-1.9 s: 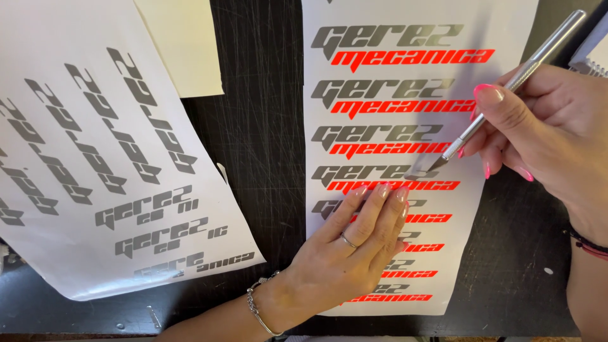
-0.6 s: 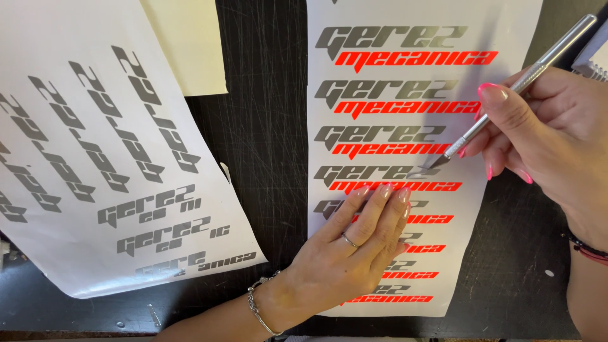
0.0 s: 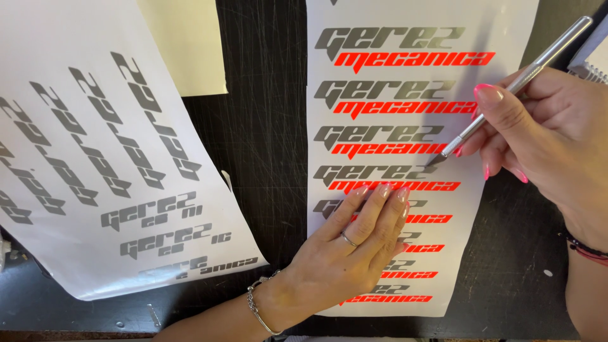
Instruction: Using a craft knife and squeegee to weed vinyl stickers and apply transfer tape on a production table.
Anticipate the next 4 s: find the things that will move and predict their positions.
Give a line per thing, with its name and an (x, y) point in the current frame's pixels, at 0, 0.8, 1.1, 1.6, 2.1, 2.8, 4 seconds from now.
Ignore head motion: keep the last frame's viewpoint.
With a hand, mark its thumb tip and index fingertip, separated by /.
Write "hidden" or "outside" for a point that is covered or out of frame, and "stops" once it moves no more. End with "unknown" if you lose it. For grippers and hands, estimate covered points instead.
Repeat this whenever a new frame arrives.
silver craft knife: (509, 92) (508, 92) (504, 92) (504, 90) (503, 89) (555, 98) (544, 180)
left hand: (412, 243)/(409, 200) (407, 239)/(414, 197) (419, 231)/(427, 190) (421, 222)/(430, 182) (423, 222)/(432, 179) (421, 221)/(419, 197) (425, 221)/(431, 188)
right hand: (481, 85)/(479, 106) (482, 85)/(480, 108) (478, 84)/(474, 114) (475, 82)/(474, 117) (475, 81)/(475, 116) (601, 89)/(553, 109) (515, 166)/(503, 166)

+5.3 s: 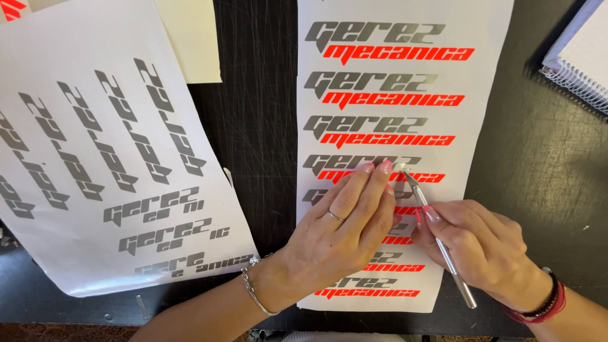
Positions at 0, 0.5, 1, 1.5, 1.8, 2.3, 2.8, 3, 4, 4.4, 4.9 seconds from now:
silver craft knife: (439, 239) (435, 240) (442, 247) (439, 243) (431, 237) (434, 240) (437, 242) (444, 243) (434, 234) (434, 235) (453, 241)
left hand: (395, 209)/(392, 189) (390, 207)/(396, 185) (391, 203)/(395, 187) (388, 204)/(388, 192) (386, 203)/(388, 191) (391, 203)/(403, 183) (397, 209)/(402, 190) (385, 205)/(389, 197) (382, 209)/(385, 202) (383, 208)/(385, 202) (393, 208)/(389, 201)
right hand: (420, 217)/(438, 224) (418, 217)/(433, 223) (427, 219)/(443, 230) (420, 221)/(435, 224) (415, 214)/(428, 220) (414, 215)/(427, 219) (420, 219)/(433, 221) (422, 222)/(445, 229) (414, 216)/(428, 217) (414, 216)/(428, 219) (433, 211)/(448, 221)

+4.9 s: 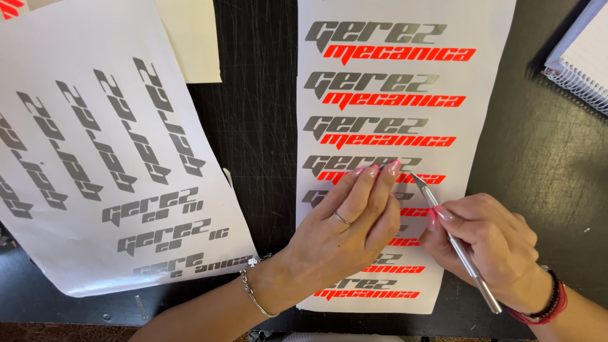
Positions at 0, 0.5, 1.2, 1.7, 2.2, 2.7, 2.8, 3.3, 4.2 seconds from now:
silver craft knife: (454, 241) (451, 240) (455, 241) (553, 223) (534, 211) (438, 216) (450, 217) (441, 217) outside
left hand: (393, 208)/(389, 201) (393, 203)/(391, 200) (387, 202)/(390, 194) (390, 205)/(393, 199) (406, 219)/(399, 193) (397, 217)/(389, 192) (399, 216)/(392, 191) (391, 209)/(389, 201) outside
right hand: (434, 211)/(449, 222) (433, 211)/(450, 224) (433, 211)/(453, 224) (528, 179)/(514, 197) (516, 177)/(504, 184) (426, 200)/(411, 176) (433, 197)/(419, 177) (431, 192)/(411, 185) outside

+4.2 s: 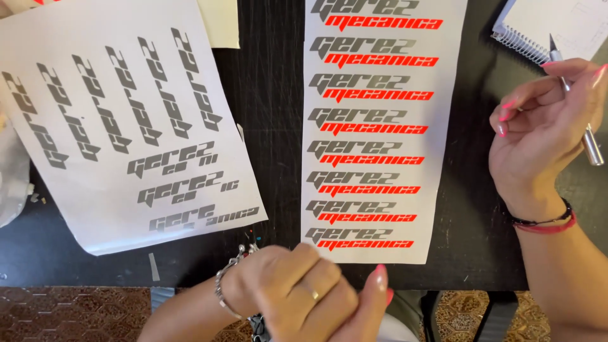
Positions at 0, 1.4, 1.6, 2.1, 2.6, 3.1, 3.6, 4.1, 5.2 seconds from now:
silver craft knife: (575, 101) (557, 102) (504, 95) (468, 98) (457, 101) (454, 116) (556, 85) (451, 96) (316, 101)
left hand: (381, 286)/(371, 276) (392, 276)/(375, 239) (375, 231)/(359, 207) (390, 190)/(373, 158) (407, 196)/(388, 138) (393, 173)/(388, 160) (271, 214)/(271, 213) (113, 251)/(96, 249) (109, 253)/(103, 254)
right hand: (600, 73)/(546, 75) (553, 75)/(551, 66) (480, 92)/(469, 104) (438, 96)/(435, 118) (429, 101)/(423, 125) (429, 119)/(422, 142) (533, 75)/(499, 97) (445, 120)/(434, 112) (302, 89)/(310, 110)

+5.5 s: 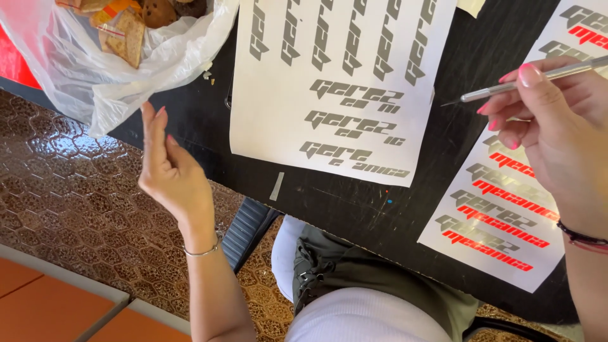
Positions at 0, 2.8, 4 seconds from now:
silver craft knife: (527, 83) (430, 47) (460, 49)
right hand: (523, 66)/(508, 87) (407, 66)/(397, 66) (447, 37)/(443, 65)

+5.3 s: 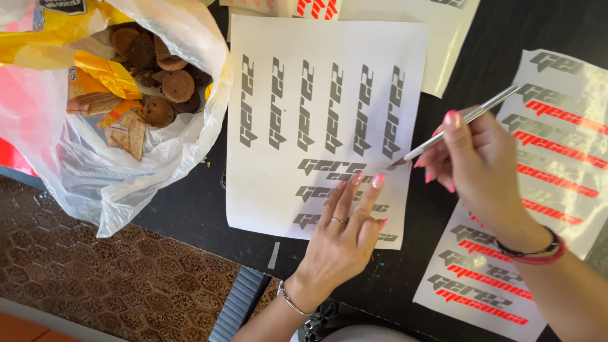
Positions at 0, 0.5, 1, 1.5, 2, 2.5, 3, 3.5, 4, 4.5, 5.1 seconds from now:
silver craft knife: (452, 128) outside outside outside outside stops
grey vinyl letter z: (381, 173) (602, 241) (547, 231) (532, 234) (526, 231) (520, 230) stops
left hand: (381, 216)/(364, 231) (380, 237)/(377, 241) (529, 294)/(518, 284) (520, 279)/(516, 275) (517, 276)/(516, 274) (517, 275)/(516, 273) (520, 280)/(515, 272) (523, 281)/(516, 271) (520, 276)/(517, 271) (518, 277)/(515, 272) (516, 280)/(515, 272)
right hand: (449, 114)/(444, 140) outside outside/(607, 200) outside/(597, 217) (602, 185)/(583, 212) (597, 185)/(583, 208) (598, 186)/(583, 206) (595, 187)/(581, 206) (595, 185)/(583, 207) stops

